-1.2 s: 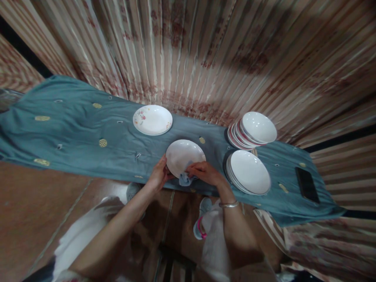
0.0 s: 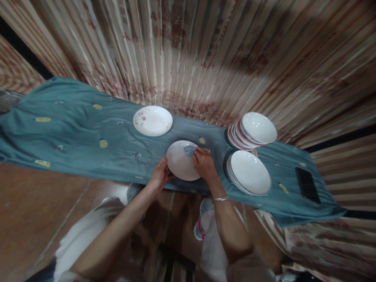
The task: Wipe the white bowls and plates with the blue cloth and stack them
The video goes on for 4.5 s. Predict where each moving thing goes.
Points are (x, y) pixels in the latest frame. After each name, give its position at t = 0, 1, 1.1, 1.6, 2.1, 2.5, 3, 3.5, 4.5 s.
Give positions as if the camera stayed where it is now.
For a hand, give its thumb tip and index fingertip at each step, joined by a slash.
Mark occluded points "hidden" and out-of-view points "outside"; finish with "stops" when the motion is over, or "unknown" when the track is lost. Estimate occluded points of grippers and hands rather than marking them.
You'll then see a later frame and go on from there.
light blue cloth: (190, 150) (167, 154) (167, 158) (174, 178) (193, 180) (196, 178) (197, 161) (192, 149) (169, 150)
right hand: (194, 156)/(190, 155) (172, 162)/(165, 157) (172, 163)/(165, 160) (177, 173)/(176, 180) (190, 172)/(195, 183) (199, 175)/(202, 180) (201, 158)/(200, 161) (196, 152)/(194, 146) (171, 159)/(164, 152)

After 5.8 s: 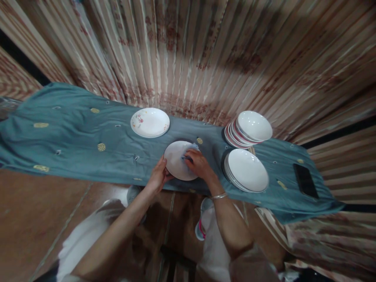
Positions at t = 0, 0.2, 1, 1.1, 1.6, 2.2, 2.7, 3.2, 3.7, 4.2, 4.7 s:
shallow white bowl: (183, 161) (184, 161) (183, 160) (183, 161) (186, 163) (192, 176) (186, 160) (183, 166) (182, 166) (184, 164) (183, 162)
light blue cloth: (189, 154) (181, 151) (187, 170) (186, 171) (194, 174) (208, 174) (227, 150) (176, 148) (180, 145) (188, 145) (192, 149)
left hand: (168, 158)/(169, 153) (168, 158)/(169, 153) (167, 159)/(170, 154) (167, 158)/(169, 155) (164, 161)/(157, 150) (197, 188)/(193, 186) (186, 160)/(180, 157) (179, 162)/(173, 154) (179, 160)/(172, 155) (184, 161)/(176, 153) (182, 159)/(174, 152)
right hand: (186, 160)/(183, 158) (178, 162)/(173, 155) (184, 185)/(180, 176) (186, 182)/(180, 176) (190, 177)/(186, 176) (204, 177)/(200, 171) (236, 153)/(227, 153) (170, 163)/(169, 148) (183, 146)/(177, 139) (188, 148)/(185, 136) (192, 147)/(188, 138)

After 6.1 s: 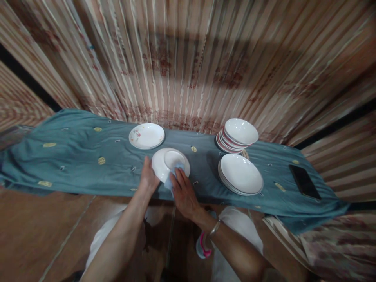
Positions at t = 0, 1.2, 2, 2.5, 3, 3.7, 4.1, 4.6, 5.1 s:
light blue cloth: (174, 177) (162, 152) (187, 160) (175, 169) (175, 159) (185, 174) (173, 182) (167, 161) (175, 154)
right hand: (174, 188)/(169, 174) (161, 166)/(155, 157) (188, 165)/(190, 155) (173, 178)/(172, 164) (174, 166)/(174, 154) (184, 181)/(187, 167) (173, 193)/(175, 177) (165, 176)/(161, 164) (176, 155)/(173, 147)

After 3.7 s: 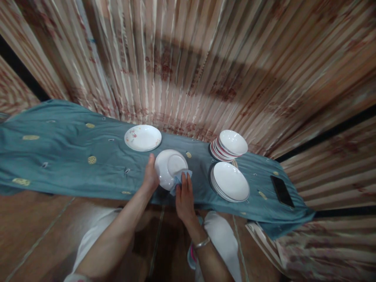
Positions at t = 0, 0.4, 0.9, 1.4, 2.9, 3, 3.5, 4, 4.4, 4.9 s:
light blue cloth: (180, 179) (168, 186) (164, 165) (172, 159) (160, 162) (160, 158) (173, 151) (188, 165) (185, 175) (181, 183)
right hand: (178, 186)/(183, 172) (168, 197)/(171, 181) (161, 180)/(157, 168) (173, 160)/(171, 152) (159, 171)/(156, 160) (158, 167)/(155, 158) (175, 151)/(171, 149) (190, 165)/(187, 160) (188, 179)/(186, 169) (181, 196)/(179, 181)

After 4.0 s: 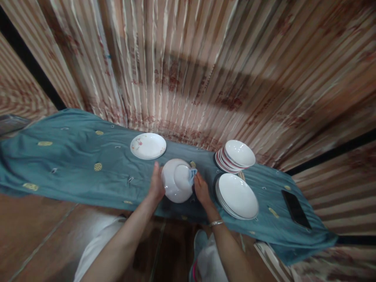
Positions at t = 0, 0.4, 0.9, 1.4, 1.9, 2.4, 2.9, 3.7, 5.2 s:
shallow white bowl: (177, 180) (176, 176) (179, 178) (185, 180) stops
light blue cloth: (193, 175) (189, 186) (185, 195) (183, 185) (174, 175) (174, 182) (170, 173) (193, 169) (176, 182)
left hand: (157, 160)/(173, 161) (154, 159)/(169, 159) (161, 167)/(172, 165) (167, 170)/(181, 170) (167, 177)/(180, 176) (164, 174)/(181, 176) (166, 175)/(178, 172) (168, 175)/(177, 171) (170, 177)/(178, 173)
right hand: (194, 175)/(192, 170) (192, 190)/(191, 179) (184, 209)/(183, 192) (179, 207)/(174, 194) (172, 190)/(168, 181) (174, 201)/(167, 192) (169, 183)/(166, 177) (194, 170)/(190, 167) (176, 188)/(176, 177)

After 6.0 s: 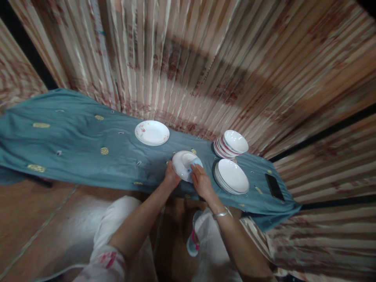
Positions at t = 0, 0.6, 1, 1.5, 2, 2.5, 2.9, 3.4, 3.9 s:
shallow white bowl: (187, 166) (188, 163) (188, 164) (190, 166) (189, 164) (188, 164) (183, 160) stops
light blue cloth: (194, 166) (176, 155) (185, 154) (177, 150) (188, 145) (200, 157) (199, 165) (190, 173) (181, 166)
left hand: (171, 161)/(181, 157) (172, 156)/(180, 156) (187, 163)/(184, 158) (191, 168)/(187, 161) (190, 168)/(187, 160) (188, 168)/(184, 160) (182, 162)/(178, 153) (170, 155)/(175, 153) (169, 151)/(177, 155)
right hand: (192, 174)/(190, 166) (177, 165)/(172, 157) (185, 156)/(179, 153) (177, 150)/(174, 151) (189, 145)/(189, 150) (199, 155)/(198, 156) (199, 164)/(197, 162) (190, 179)/(193, 170) (181, 181)/(176, 169)

